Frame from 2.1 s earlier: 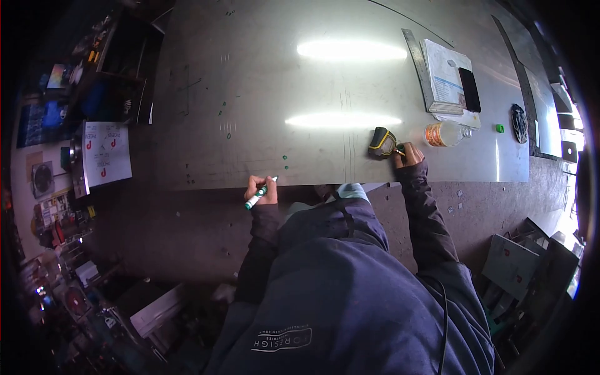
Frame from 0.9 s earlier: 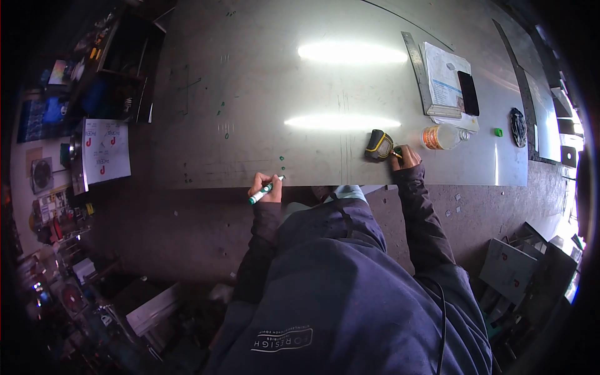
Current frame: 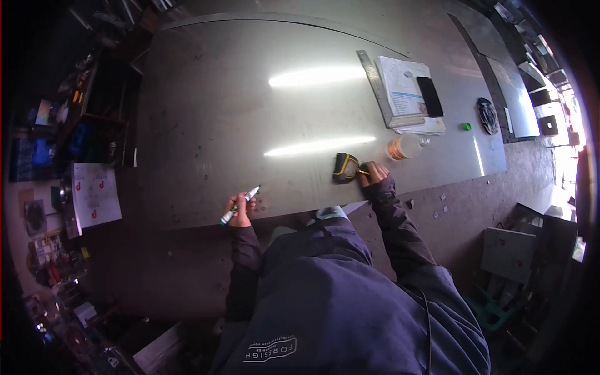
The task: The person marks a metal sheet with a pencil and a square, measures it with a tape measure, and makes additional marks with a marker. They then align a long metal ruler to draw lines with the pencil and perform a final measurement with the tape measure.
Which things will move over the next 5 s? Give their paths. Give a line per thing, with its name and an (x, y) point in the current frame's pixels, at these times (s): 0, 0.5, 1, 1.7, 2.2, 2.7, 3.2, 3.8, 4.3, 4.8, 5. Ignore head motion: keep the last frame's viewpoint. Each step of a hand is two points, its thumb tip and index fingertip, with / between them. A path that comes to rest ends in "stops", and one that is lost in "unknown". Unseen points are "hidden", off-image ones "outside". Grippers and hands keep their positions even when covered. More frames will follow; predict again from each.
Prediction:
green and white marker: (240, 204) (279, 205) (289, 220) (369, 136) stops
yellow pencil: (364, 172) (338, 211) (319, 236) (360, 170) (330, 137) (284, 180) (276, 187) (307, 164) (337, 142) (275, 111) (212, 82)
black and yellow tape measure: (346, 167) (346, 167) (346, 167) (346, 167) (346, 167) (346, 167) (346, 167) (347, 166) (365, 147) (305, 126) (310, 76)
left hand: (242, 194)/(244, 198) (288, 190)/(284, 205) (294, 217)/(288, 229) (325, 186)/(324, 177) (341, 150)/(341, 144) (296, 179)/(296, 180) (287, 183)/(288, 183) (362, 177)/(345, 151) (355, 151)/(351, 139) (284, 122)/(281, 118) (227, 86)/(223, 86)
right hand: (361, 173)/(365, 166) (331, 211)/(325, 198) (308, 245)/(311, 243) (356, 171)/(354, 179) (387, 140)/(379, 109) (386, 54)/(387, 39) (388, 43)/(388, 33) (428, 92)/(423, 78) (367, 157)/(347, 106) (291, 125)/(285, 98) (300, 79)/(294, 65)

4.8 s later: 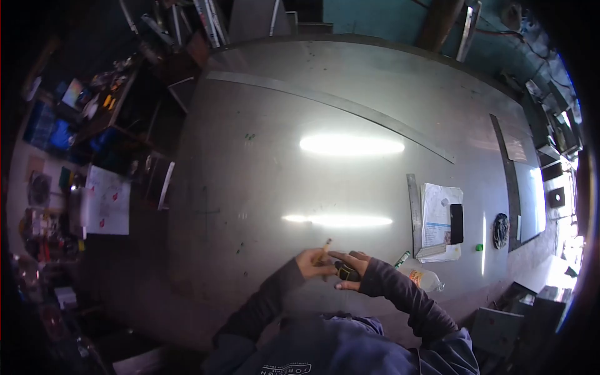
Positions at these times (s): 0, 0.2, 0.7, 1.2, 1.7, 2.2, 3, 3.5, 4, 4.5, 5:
yellow pencil: (324, 250) (264, 189) (237, 125) (240, 126) (244, 122) (242, 120) (237, 121) (239, 120) (240, 121) (230, 115) (318, 125)
black and yellow tape measure: (348, 270) (360, 213) (372, 131) (364, 129) (370, 128) (377, 125) (390, 131) (389, 128) (388, 127) (390, 133) (388, 135)
left hand: (332, 266)/(329, 258) (279, 200)/(274, 197) (240, 127)/(236, 126) (243, 127)/(239, 124) (247, 126)/(244, 122) (247, 126)/(244, 123) (245, 127)/(243, 123) (246, 125)/(243, 122) (246, 125)/(244, 122) (239, 117)/(237, 114) (332, 120)/(328, 120)
right hand: (341, 284)/(339, 251) (353, 223)/(350, 203) (347, 133)/(343, 124) (334, 124)/(332, 121) (340, 124)/(340, 122) (354, 124)/(353, 120) (361, 124)/(361, 122) (360, 127)/(359, 124) stops

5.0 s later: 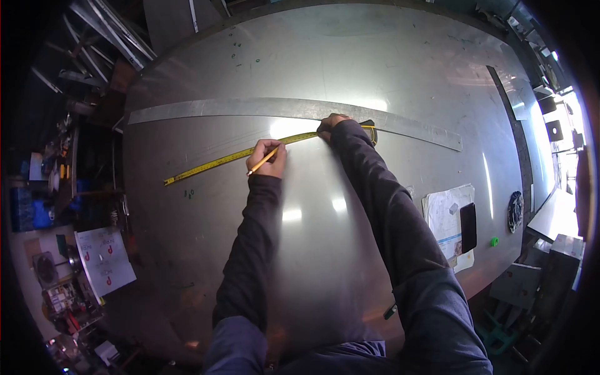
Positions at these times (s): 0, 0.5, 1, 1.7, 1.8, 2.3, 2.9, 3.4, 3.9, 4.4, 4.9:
yellow pencil: (263, 160) (268, 159) (269, 160) (264, 158) (263, 157) (269, 153) (264, 149) (267, 149) stops
left hand: (281, 145)/(276, 146) (286, 141)/(278, 152) (287, 141)/(279, 152) (286, 140)/(275, 150) (284, 140)/(274, 149) (290, 137)/(281, 147) (287, 138)/(278, 146) (288, 139)/(279, 146) (293, 137)/(284, 143) stops

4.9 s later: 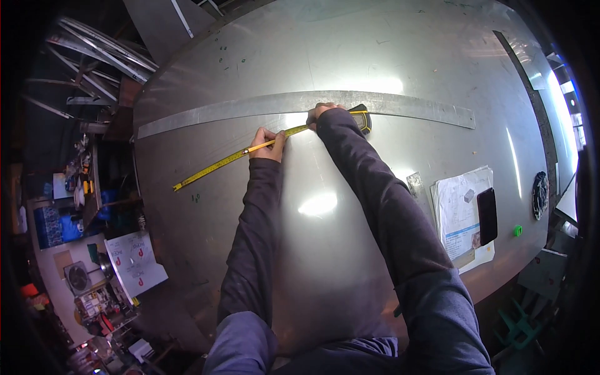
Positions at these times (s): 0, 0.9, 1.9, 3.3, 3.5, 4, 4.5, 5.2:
yellow pencil: (261, 146) (216, 338) (299, 363) outside outside (358, 357) (366, 356) (363, 358)
black and yellow tape measure: (361, 119) (410, 149) (468, 247) stops
long steel ruler: (298, 101) (298, 101) (298, 101) (370, 229) (379, 307) (362, 338) (361, 332) (345, 310)
left hand: (283, 132)/(275, 140) (212, 322)/(216, 319) (292, 360)/(296, 351) (319, 372)/(322, 363) (321, 372)/(324, 363) (363, 354)/(362, 345) (377, 352)/(379, 345) (367, 347)/(364, 343)
right hand: (313, 127)/(308, 123) (392, 165)/(407, 122) (469, 180)/(471, 155) (444, 305)/(471, 260) (400, 355)/(423, 327) (390, 350)/(395, 343) (359, 287)/(367, 260) (327, 239)/(327, 207)

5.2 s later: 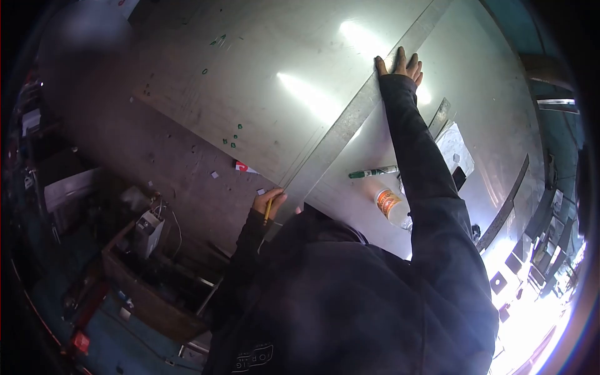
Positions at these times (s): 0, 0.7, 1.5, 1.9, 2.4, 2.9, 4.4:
long steel ruler: (366, 101) (366, 100) (405, 59) (406, 56) (396, 60) (372, 87) (410, 53)

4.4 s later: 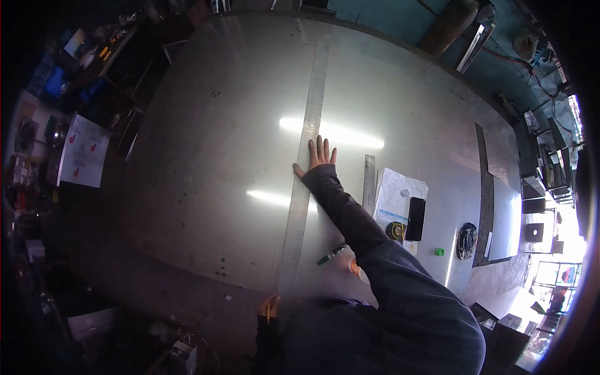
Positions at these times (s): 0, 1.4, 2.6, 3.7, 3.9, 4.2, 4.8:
yellow pencil: (268, 311) (270, 312) (322, 272) (336, 199) (347, 201) (306, 228) (230, 274)
black and yellow tape measure: (396, 232) (396, 232) (396, 232) (396, 232) (395, 229) (405, 228) (247, 296)
long steel ruler: (307, 150) (302, 187) (357, 174) (355, 129) (353, 133) (345, 147) (345, 147)
left hand: (279, 298)/(274, 296) (279, 298)/(276, 295) (323, 259)/(313, 250) (337, 189)/(328, 179) (351, 193)/(344, 186) (304, 244)/(310, 242) (237, 299)/(237, 285)
right hand: (296, 167)/(313, 140) (294, 166)/(310, 140) (377, 152)/(389, 134) (400, 226)/(410, 211) (387, 236)/(401, 217) (392, 231)/(408, 218) (237, 309)/(252, 287)

